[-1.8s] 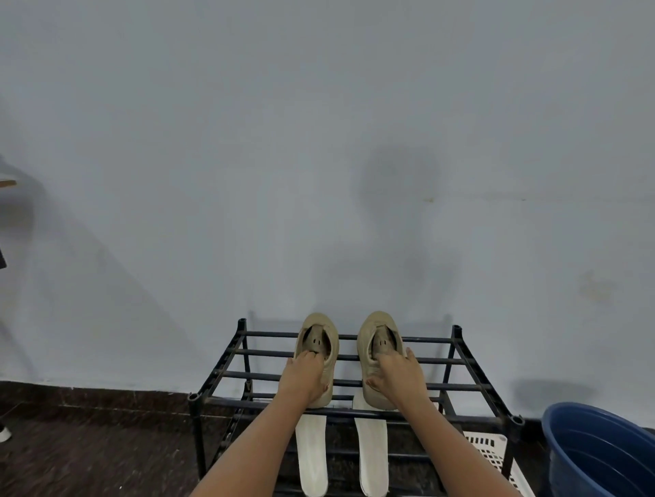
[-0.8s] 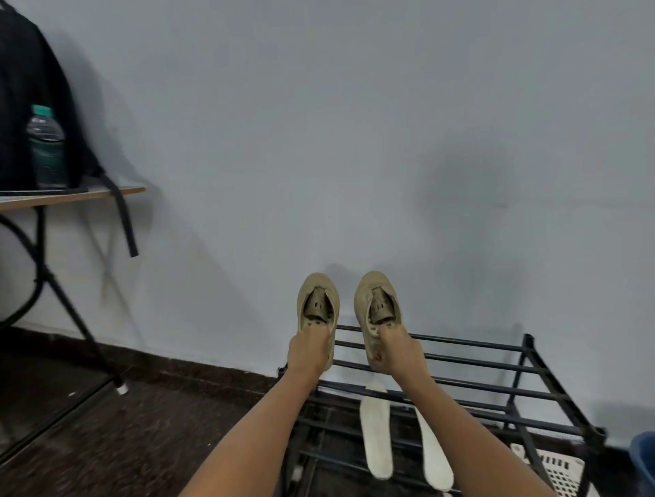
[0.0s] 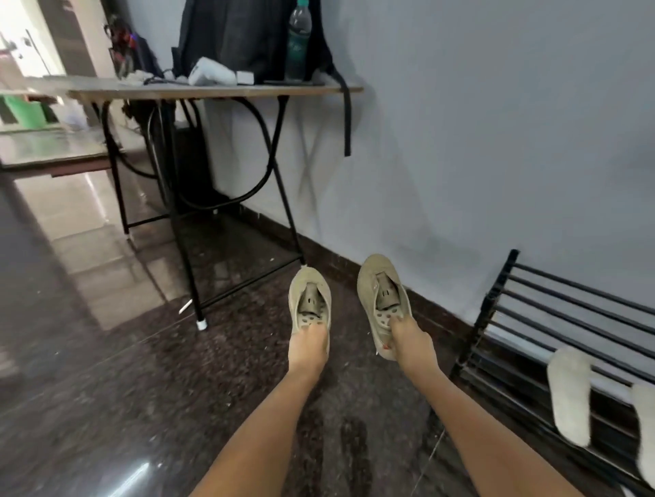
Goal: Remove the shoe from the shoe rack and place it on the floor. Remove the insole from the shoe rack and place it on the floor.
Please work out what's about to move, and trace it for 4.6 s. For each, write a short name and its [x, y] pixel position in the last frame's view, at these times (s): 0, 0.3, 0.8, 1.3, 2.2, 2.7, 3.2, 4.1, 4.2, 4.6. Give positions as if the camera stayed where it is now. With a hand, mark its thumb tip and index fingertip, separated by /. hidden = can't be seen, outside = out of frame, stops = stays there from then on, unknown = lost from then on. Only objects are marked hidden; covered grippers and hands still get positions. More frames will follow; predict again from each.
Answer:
beige laceless shoe: [310, 312] [293, 364] [302, 400] [303, 412] [303, 417] stops
beige laceless shoe: [385, 305] [359, 352] [354, 391] [351, 405] [362, 414] stops
white insole: [570, 395] [570, 395] [570, 395] [570, 395] [570, 395] [570, 395] [570, 395] [576, 395] [575, 399] [534, 432]
white insole: [647, 432] [647, 432] [647, 432] [647, 432] [647, 432] [647, 432] [647, 432] outside outside [613, 469]
left hand: [315, 337]/[320, 332] [299, 388]/[303, 384] [305, 429]/[310, 425] [304, 454]/[310, 447] [371, 429]/[364, 394] [544, 385]/[536, 356] [565, 396]/[558, 389] [565, 409]/[555, 391] [563, 412]/[554, 395] [519, 451]/[511, 431]
right hand: [395, 337]/[392, 334] [365, 380]/[366, 374] [359, 422]/[359, 416] [360, 436]/[357, 433] [410, 383]/[409, 378] [616, 419]/[614, 410] outside outside outside [623, 496]/[618, 485]

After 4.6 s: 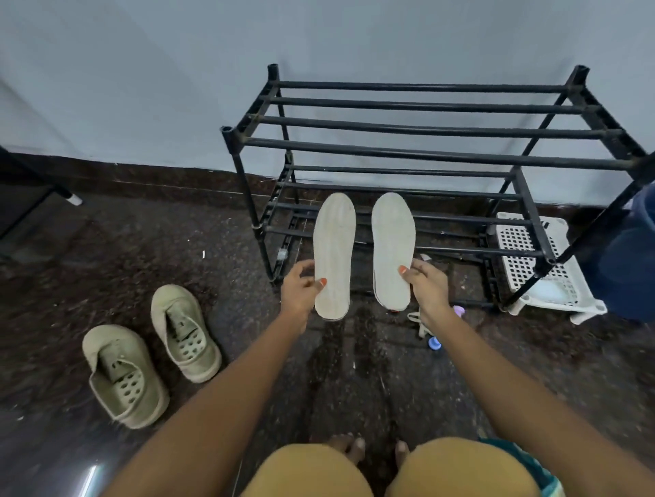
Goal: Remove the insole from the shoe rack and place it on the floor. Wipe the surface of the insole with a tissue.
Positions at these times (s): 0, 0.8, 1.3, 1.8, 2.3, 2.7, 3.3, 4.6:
white insole: [334, 255] [321, 341] [321, 340] [322, 332] stops
white insole: [393, 251] [368, 346] [367, 345] [369, 335] stops
white tissue: [548, 291] [548, 291] [548, 291] [548, 291] [548, 291] [548, 291] [556, 288] [594, 302]
left hand: [322, 281]/[315, 266] [310, 357]/[306, 348] [310, 356]/[302, 351] [321, 332]/[316, 324] [439, 303]/[445, 306] [540, 310]/[549, 314] [543, 288]/[554, 287] [588, 302]/[572, 293]
right hand: [401, 269]/[399, 261] [377, 363]/[377, 359] [374, 360]/[379, 361] [404, 351]/[402, 351] [514, 327]/[508, 325] [582, 321]/[574, 321] [567, 290]/[564, 287] [619, 292]/[614, 284]

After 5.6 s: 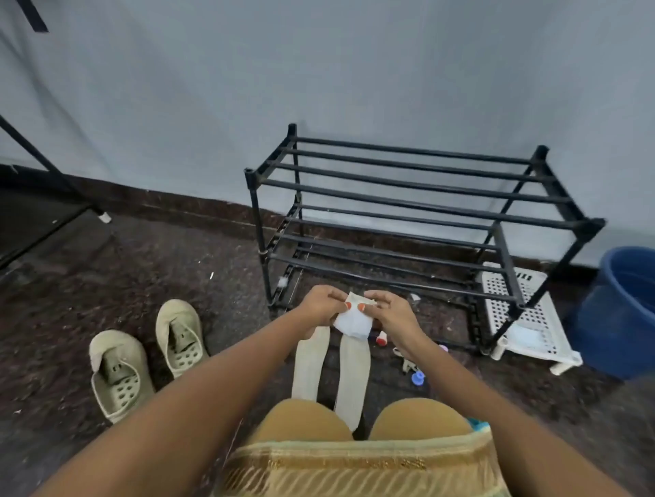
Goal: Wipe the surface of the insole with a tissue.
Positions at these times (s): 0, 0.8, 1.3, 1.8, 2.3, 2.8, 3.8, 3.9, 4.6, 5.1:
white insole: [309, 367] [309, 367] [312, 369] [317, 357] [342, 315] [418, 311] [426, 347] [423, 344] [434, 353] [431, 351]
white tissue: [354, 317] [335, 348] [334, 348] [338, 332] [375, 287] [463, 265] [466, 298] [463, 296] [448, 265] [430, 275]
left hand: [345, 308]/[348, 305] [295, 339]/[294, 340] [294, 340]/[302, 341] [298, 326]/[302, 329] [317, 277]/[321, 283] [383, 249]/[389, 252] [393, 237]/[432, 256] [392, 235]/[430, 249] [402, 237]/[441, 251] [398, 228]/[439, 245]
right hand: [360, 307]/[361, 297] [326, 334]/[329, 333] [327, 337]/[336, 337] [330, 323]/[332, 324] [358, 270]/[363, 271] [439, 248]/[446, 249] [432, 280]/[442, 293] [429, 277]/[440, 289] [437, 254]/[440, 257] [413, 269]/[415, 260]

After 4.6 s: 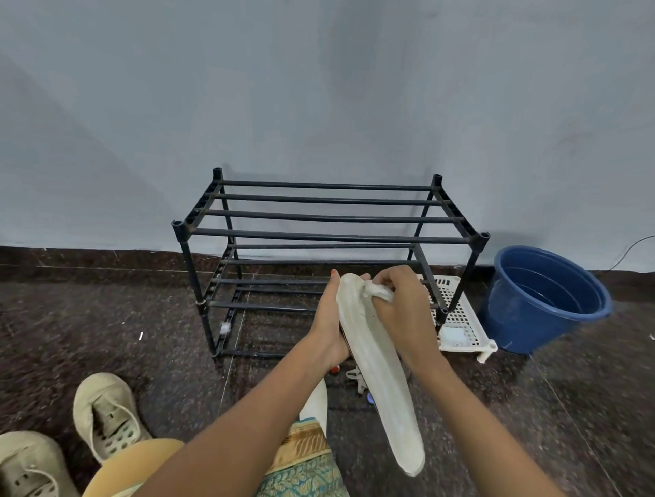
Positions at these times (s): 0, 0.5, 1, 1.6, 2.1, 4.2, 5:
white tissue: [380, 292] [366, 303] [382, 285] [379, 290] [366, 293] [365, 305] [376, 286]
right hand: [369, 284]/[372, 286] [351, 301]/[352, 292] [369, 279]/[365, 270] [365, 284]/[365, 269] [355, 285]/[346, 279] [352, 298]/[343, 293] [363, 280]/[356, 273]

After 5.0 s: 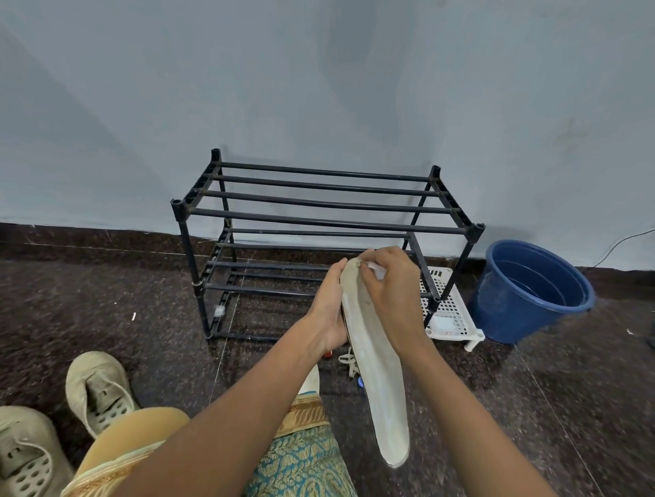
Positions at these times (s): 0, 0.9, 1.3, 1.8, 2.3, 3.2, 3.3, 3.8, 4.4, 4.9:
white tissue: [376, 271] [370, 274] [361, 279] [358, 282] [358, 282] [363, 282] [362, 286] [364, 287] [363, 281] [358, 286]
left hand: [350, 261]/[380, 267] [345, 261]/[375, 262] [342, 262]/[370, 256] stops
right hand: [362, 264]/[356, 257] [356, 264]/[348, 260] [349, 270]/[339, 264] [342, 275]/[335, 268] [348, 275]/[338, 265] [351, 275]/[341, 267] [347, 279]/[337, 272] [354, 282]/[344, 273] [352, 276]/[342, 268] [346, 282]/[333, 272]

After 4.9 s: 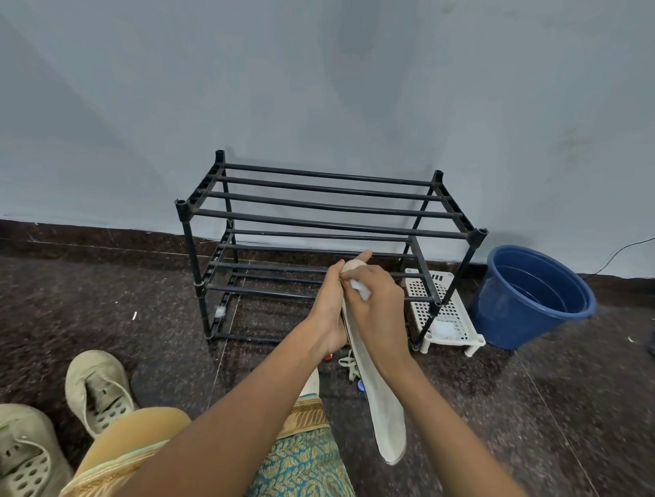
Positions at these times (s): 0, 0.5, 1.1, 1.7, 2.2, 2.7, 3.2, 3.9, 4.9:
white tissue: [360, 289] [365, 290] [370, 289] [371, 288] [371, 290] [370, 297] [370, 301] [380, 288] [378, 279]
left hand: [343, 262]/[371, 257] [344, 262]/[375, 255] [347, 263]/[378, 256] [347, 262]/[376, 255] [348, 262]/[377, 255] [347, 262]/[375, 256] [347, 261]/[374, 257] [351, 263]/[378, 256] [353, 265]/[380, 282]
right hand: [349, 284]/[336, 275] [351, 284]/[340, 277] [351, 286]/[345, 281] [354, 284]/[349, 278] [355, 284]/[349, 279] [351, 292]/[346, 285] [352, 296]/[346, 290] [369, 282]/[361, 276] [365, 271]/[357, 267]

